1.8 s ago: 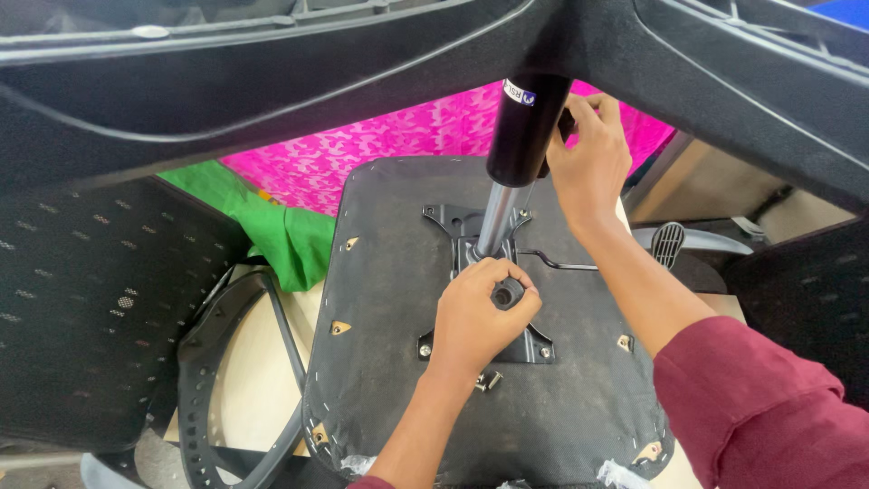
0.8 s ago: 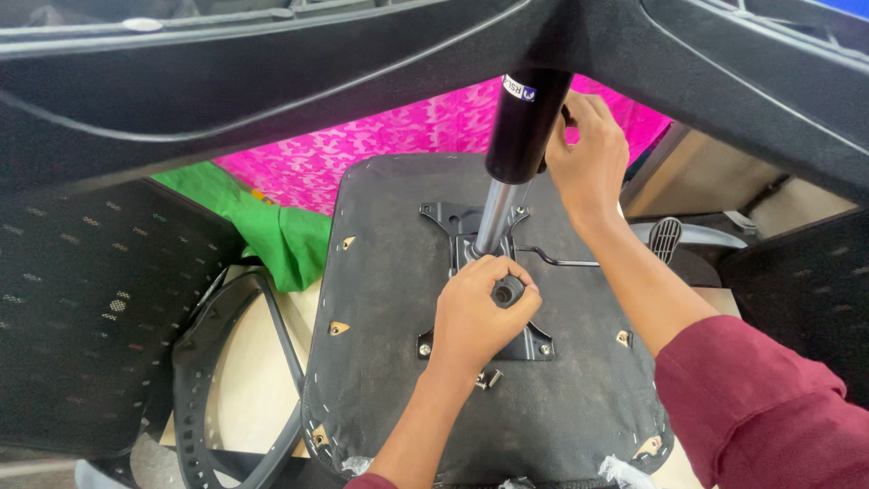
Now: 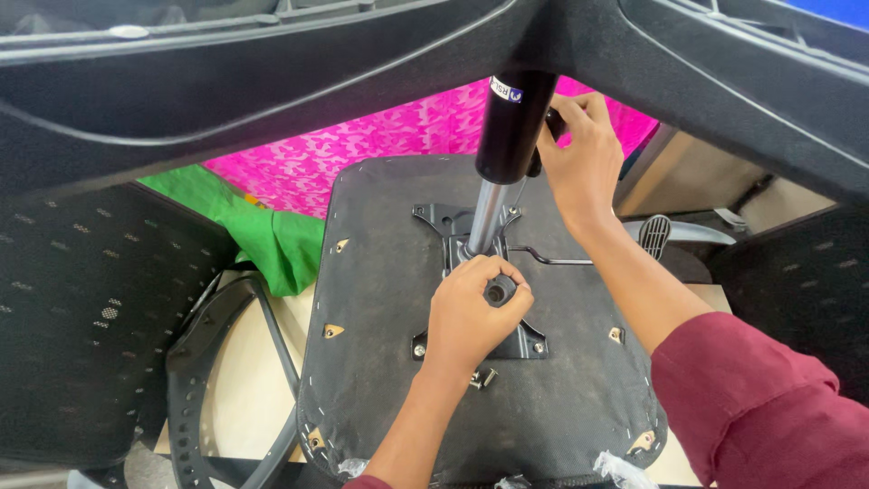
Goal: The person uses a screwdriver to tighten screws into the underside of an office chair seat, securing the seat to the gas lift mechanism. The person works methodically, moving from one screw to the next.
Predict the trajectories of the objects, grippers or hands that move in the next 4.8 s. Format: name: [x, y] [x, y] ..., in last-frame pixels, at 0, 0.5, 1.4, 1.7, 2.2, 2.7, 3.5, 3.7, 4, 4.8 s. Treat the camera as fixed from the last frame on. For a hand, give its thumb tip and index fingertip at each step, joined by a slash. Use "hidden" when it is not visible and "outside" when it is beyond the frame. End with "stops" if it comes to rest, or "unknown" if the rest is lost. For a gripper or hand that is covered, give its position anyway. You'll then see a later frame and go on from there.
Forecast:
right hand: [542, 122]/[550, 103] [547, 113]/[548, 92] [545, 117]/[548, 102] [550, 107]/[545, 90] [548, 113]/[542, 106] [547, 112]/[545, 99] [556, 121]/[560, 102] [557, 111]/[556, 77] [557, 109]/[563, 84] [545, 120]/[563, 134]

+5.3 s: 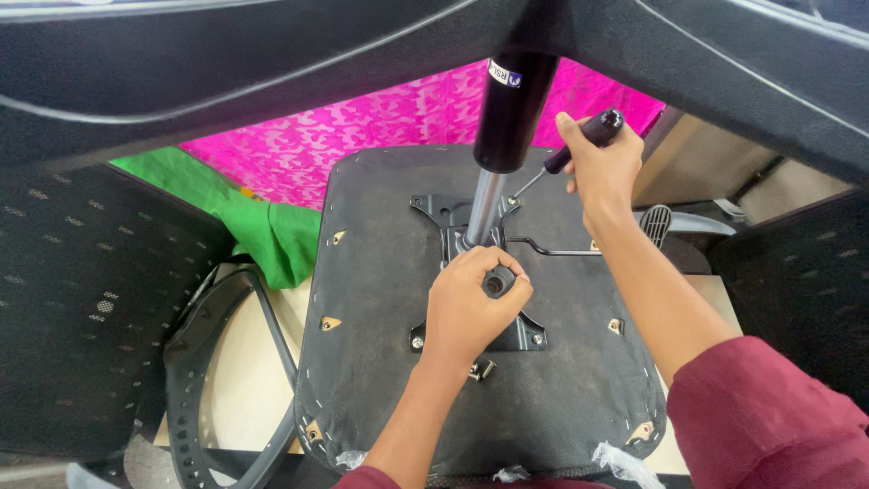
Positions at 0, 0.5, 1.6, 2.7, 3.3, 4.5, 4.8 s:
black-handled screwdriver: [562, 158] [623, 188] [528, 259] [479, 245] stops
silver screw: hidden hidden [440, 379] [358, 231] [411, 205] stops
left hand: [522, 280]/[513, 277] [526, 310]/[494, 258] [432, 382]/[423, 374] [370, 230]/[363, 217] [409, 207]/[408, 201] [418, 196]/[408, 174] [407, 204]/[413, 198]
right hand: [561, 118]/[572, 138] [691, 121]/[669, 154] [571, 172]/[560, 200] [461, 215]/[467, 234] [451, 217]/[458, 236] stops

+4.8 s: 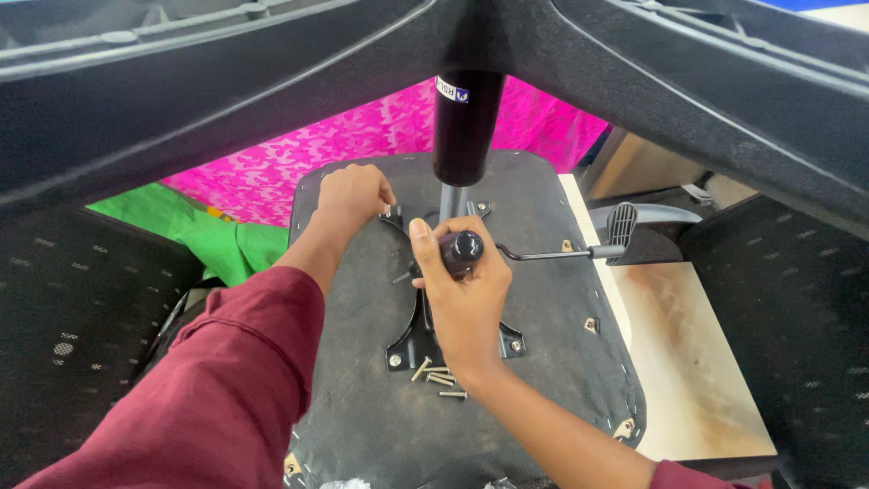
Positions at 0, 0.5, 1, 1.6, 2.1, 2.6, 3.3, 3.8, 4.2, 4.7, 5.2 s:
black-handled screwdriver: [447, 257] [452, 246] [432, 241] [334, 161] [341, 161] [342, 162] [375, 155] [356, 163] [362, 162] [378, 156] [387, 154]
left hand: [384, 210]/[389, 204] [382, 220]/[418, 179] [417, 267]/[410, 214] [335, 161]/[288, 115] [340, 155]/[291, 103] [342, 153]/[289, 99] [375, 108]/[358, 93] [336, 129]/[323, 109] [355, 127]/[341, 112] [362, 97]/[362, 88] [388, 107]/[375, 103]
right hand: [418, 226]/[426, 246] [416, 229]/[436, 234] [407, 239]/[427, 219] [435, 225]/[414, 227] [436, 225]/[411, 231] [435, 225]/[411, 233] [443, 224]/[413, 238] stops

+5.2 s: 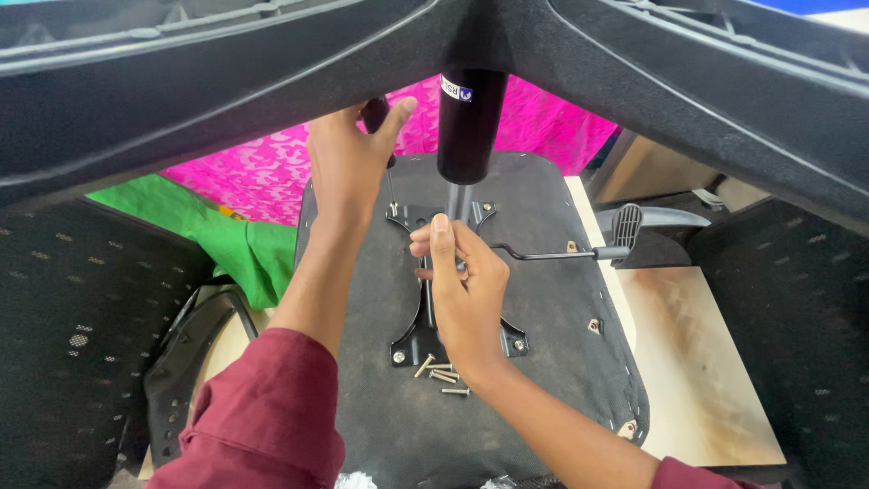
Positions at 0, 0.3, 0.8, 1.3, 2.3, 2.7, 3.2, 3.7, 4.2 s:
left hand: [390, 106]/[377, 102] [386, 100]/[370, 107] [372, 105]/[365, 103] [371, 100]/[368, 94] [369, 110]/[357, 106] [373, 113]/[363, 105] [364, 102]/[360, 100] [381, 100]/[360, 93] [382, 105]/[365, 105]
right hand: [437, 222]/[412, 240] [437, 222]/[411, 238] [437, 222]/[412, 240] [437, 224]/[412, 240] [390, 272]/[410, 267] [400, 284]/[435, 307] [406, 279]/[431, 300] stops

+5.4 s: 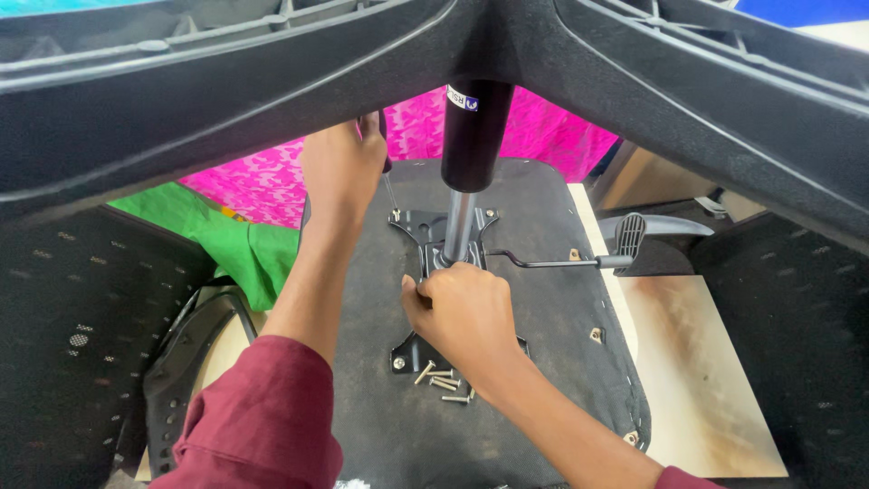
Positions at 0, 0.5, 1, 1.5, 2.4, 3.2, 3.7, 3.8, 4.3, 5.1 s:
left hand: [376, 103]/[364, 102] [381, 108]/[367, 99] [376, 109]/[369, 107] [380, 99]/[376, 101] [383, 114]/[370, 115] [389, 117]/[378, 115] [370, 110]/[359, 110] stops

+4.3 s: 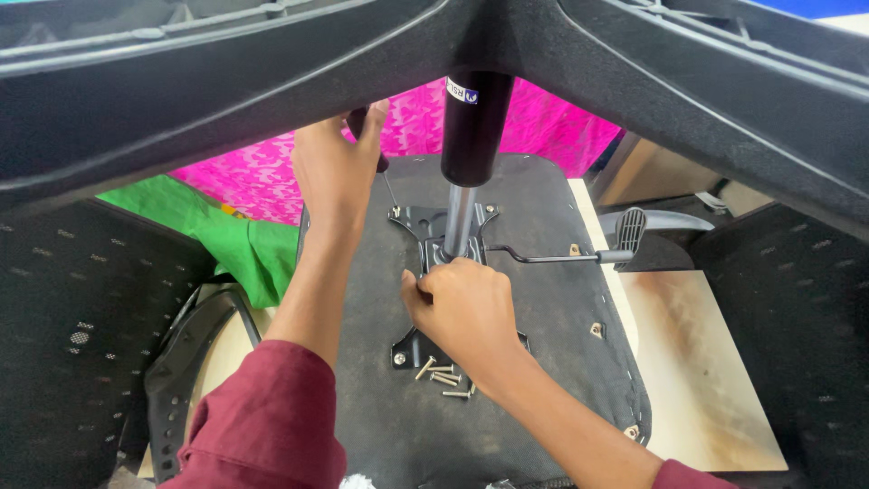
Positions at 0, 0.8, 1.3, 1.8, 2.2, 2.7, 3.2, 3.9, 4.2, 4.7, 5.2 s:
left hand: [371, 110]/[360, 109] [373, 109]/[360, 108] [372, 110]/[365, 100] [373, 101]/[369, 104] [377, 101]/[370, 93] [390, 113]/[373, 103] [384, 119]/[369, 119] [377, 114]/[364, 120] [371, 102]/[364, 102] [375, 108]/[374, 99] [396, 119]/[380, 104]

